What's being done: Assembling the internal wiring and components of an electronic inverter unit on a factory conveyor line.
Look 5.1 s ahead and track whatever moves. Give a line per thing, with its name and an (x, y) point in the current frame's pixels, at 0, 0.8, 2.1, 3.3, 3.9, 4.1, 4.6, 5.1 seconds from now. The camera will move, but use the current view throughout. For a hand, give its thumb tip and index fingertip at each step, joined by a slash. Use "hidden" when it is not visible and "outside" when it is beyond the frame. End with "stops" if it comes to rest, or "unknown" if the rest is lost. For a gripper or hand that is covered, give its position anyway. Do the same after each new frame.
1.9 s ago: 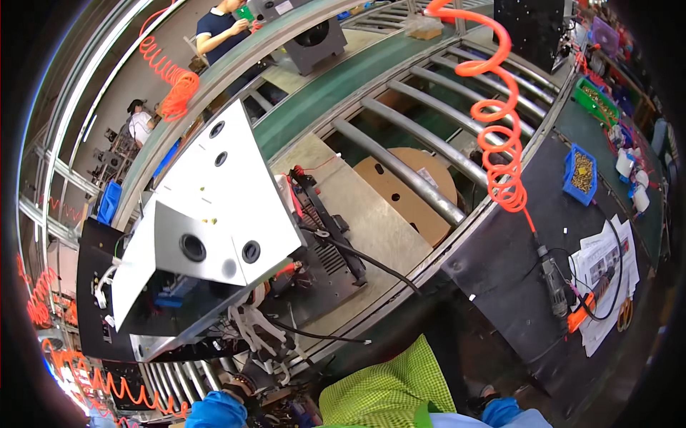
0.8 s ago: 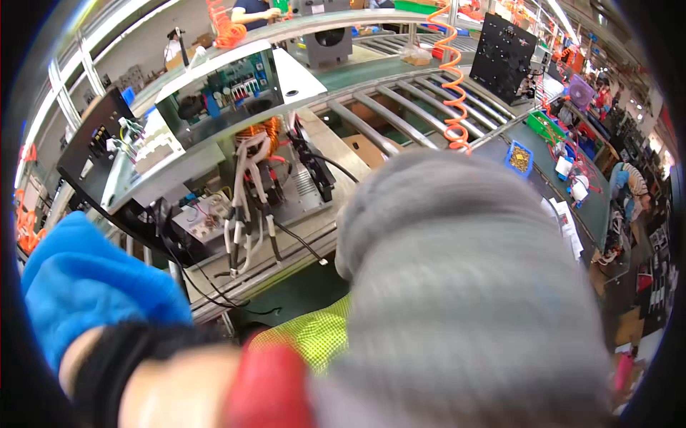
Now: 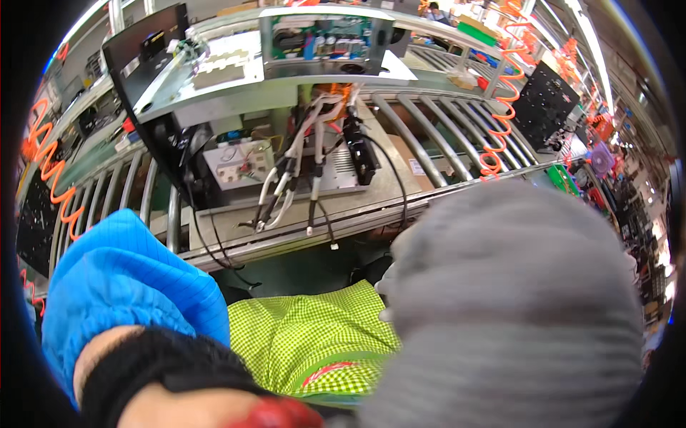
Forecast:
metal inverter chassis: (252, 112) (252, 112) (257, 106) (218, 107) stops
short black cable with white plug: (326, 219) (326, 219) (326, 219) (326, 219) (253, 145) (252, 138) (242, 144) (243, 158)
bundle of grey cables: (295, 160) (295, 160) (295, 160) (295, 160) (295, 160) (295, 160) (295, 160) (250, 125)
left hand: (398, 360)/(377, 305) (151, 353)/(114, 278) (309, 179)/(276, 162) (256, 171)/(262, 155) (253, 157)/(253, 158) (254, 160)/(255, 158) (231, 168)/(224, 162) (232, 229)/(227, 202)
right hand: (381, 320)/(381, 299) (338, 279)/(342, 254) (356, 173)/(362, 162) (338, 155)/(326, 140) (303, 100)/(299, 92) (307, 107)/(303, 94) (291, 84)/(291, 75) (258, 196)/(224, 169)

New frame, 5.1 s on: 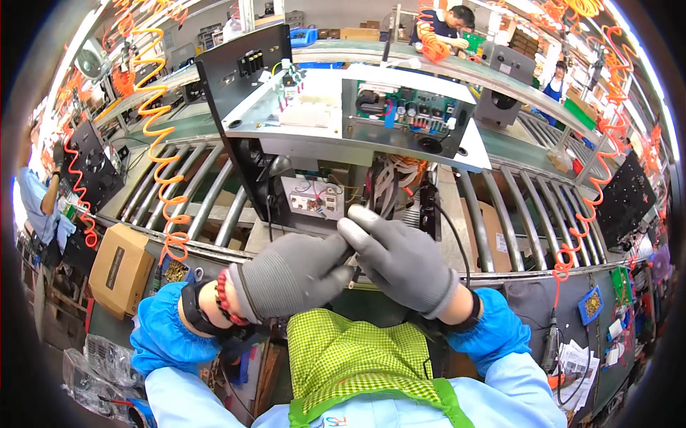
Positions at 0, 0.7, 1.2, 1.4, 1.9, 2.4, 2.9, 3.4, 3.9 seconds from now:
short black cable with white plug: (364, 209) (385, 219) (362, 218) (383, 206) (405, 204) (404, 183) (427, 149) (433, 154) (446, 131)
bundle of grey cables: (384, 187) (378, 199) (366, 225) stops
left hand: (343, 275)/(343, 248) (400, 258)/(413, 258) (371, 289)/(409, 260) (389, 264)/(412, 238) (431, 201)/(428, 190) (407, 172)/(400, 149) (438, 161)/(432, 142) (449, 155)/(446, 144) (444, 128)/(446, 129)
right hand: (375, 255)/(354, 225) (422, 255)/(415, 224) (434, 183)/(427, 182) (429, 165)/(422, 165) (415, 226)/(413, 199) (424, 192)/(420, 184) (426, 169)/(420, 167) (421, 171)/(422, 161) (377, 219)/(369, 194)

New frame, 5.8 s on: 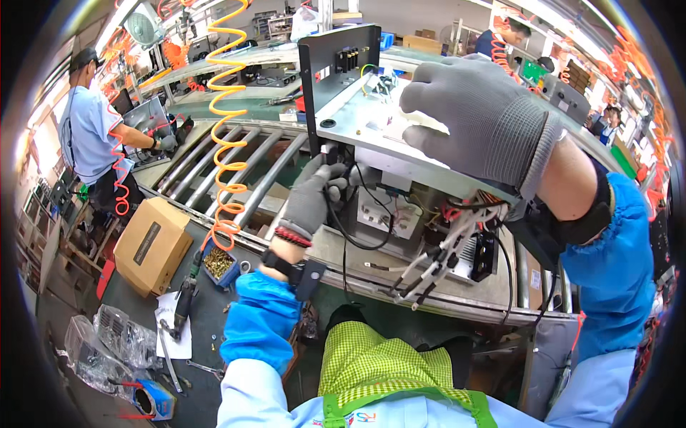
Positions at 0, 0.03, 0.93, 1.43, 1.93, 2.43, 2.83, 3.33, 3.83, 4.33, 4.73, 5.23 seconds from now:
long black cable with white plug: (354, 240) (353, 237) (377, 244) (376, 95) (439, 111) stops
long black cable with white plug: (345, 273) (345, 273) (345, 273) (345, 273) (344, 254) (118, 137) (185, 139) (332, 237) (356, 248) (365, 249) (368, 240) (361, 239)
left hand: (322, 165)/(329, 154) (326, 163)/(332, 151) (342, 176)/(352, 169) (326, 227)/(325, 228) (334, 281)/(335, 260) unknown
right hand: (424, 128)/(427, 107) (419, 127)/(423, 106) (337, 135)/(342, 135) (379, 24)/(382, 22) outside (167, 75)/(198, 92) (256, 157)/(279, 167) (346, 124)/(336, 127) (357, 144)/(364, 146) (359, 142)/(370, 146) stops

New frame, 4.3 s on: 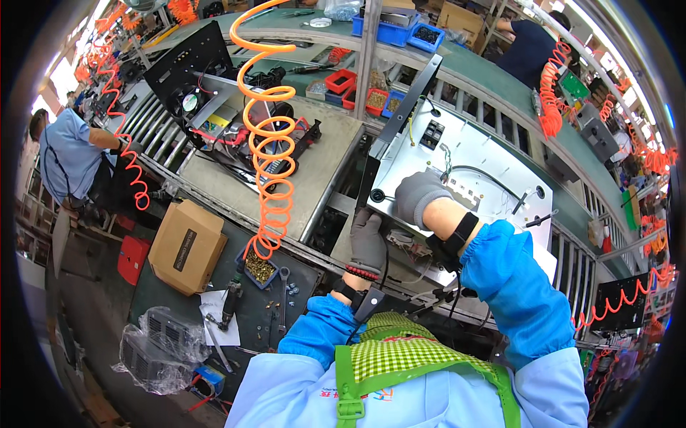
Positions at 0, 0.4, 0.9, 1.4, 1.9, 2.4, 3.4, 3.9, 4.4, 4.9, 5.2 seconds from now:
long black cable with white plug: (386, 262) (390, 253) (384, 252) (386, 194) (494, 147) (483, 187) stops
thin black wire: hidden hidden hidden hidden hidden hidden (520, 249) (539, 243) (488, 255) (513, 227) (510, 215)
left hand: (378, 219)/(384, 210) (379, 223)/(387, 207) (380, 223)/(387, 203) (383, 214)/(388, 209) (383, 270)/(391, 242) (537, 278)/(556, 253) (538, 292)/(528, 248) (566, 236)/(562, 217) (539, 234)/(535, 217) (574, 206)/(573, 192) (546, 196)/(541, 185)
right hand: (403, 205)/(410, 203) (404, 206)/(410, 205) (403, 206)/(411, 203) (384, 194)/(388, 187) (602, 122)/(609, 96) (562, 250)/(561, 247) (538, 230)/(529, 226) (549, 223)/(545, 218) (492, 255)/(486, 254) (513, 226)/(509, 223) (510, 227)/(509, 213)

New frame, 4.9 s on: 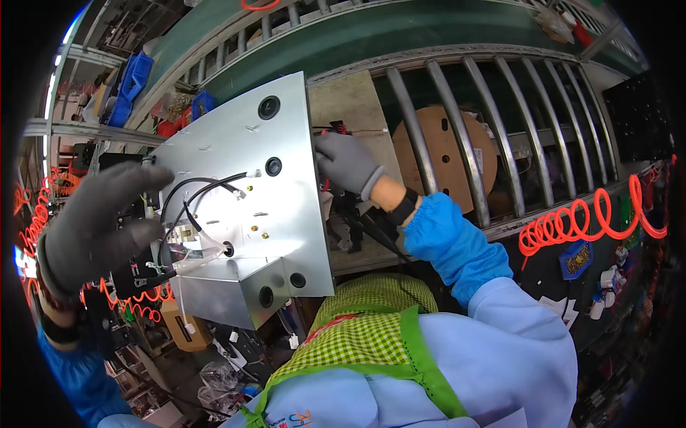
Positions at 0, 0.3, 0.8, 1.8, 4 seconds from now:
thin black wire: (318, 155) (275, 167) (272, 168) (251, 142) hidden
thin blue wire: hidden hidden hidden (423, 88) (235, 151)
left hand: (151, 231)/(163, 176) (207, 168)/(217, 139) (258, 175)/(253, 161) (218, 152)/(226, 126) (259, 151)/(261, 129)
right hand: (312, 159)/(312, 154) (283, 183)/(275, 164) (319, 133)/(322, 127) (445, 129)/(399, 124) (331, 136)/(334, 132)

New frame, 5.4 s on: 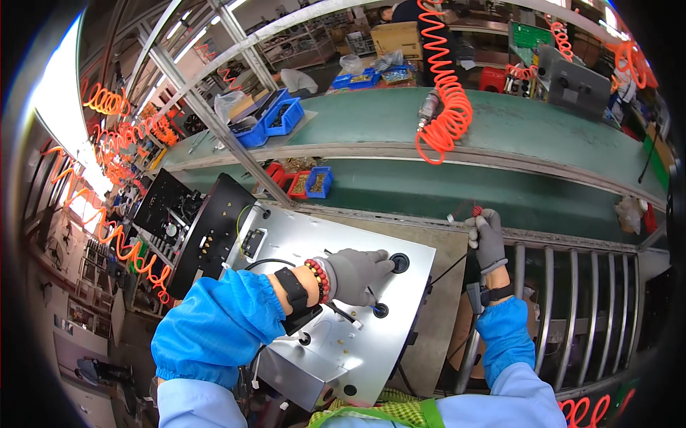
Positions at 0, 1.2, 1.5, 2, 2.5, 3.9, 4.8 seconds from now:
metal inverter chassis: (316, 300) (316, 300) (316, 300) (316, 300) (316, 300) (309, 295) (363, 319)
wire with red connector: (472, 219) (402, 262) (404, 262) (405, 262) (409, 261) hidden hidden
left hand: (370, 300)/(388, 266) (393, 273)/(384, 261) (396, 274)/(385, 261) (398, 275)/(386, 264) (396, 273)/(384, 260) (246, 269)/(251, 265) (272, 260)/(283, 254)
right hand: (481, 217)/(480, 208) (422, 268)/(405, 261) (415, 279)/(398, 265) (413, 277)/(398, 270) (417, 272)/(398, 265) (451, 380)/(459, 366) (494, 395)/(496, 384)

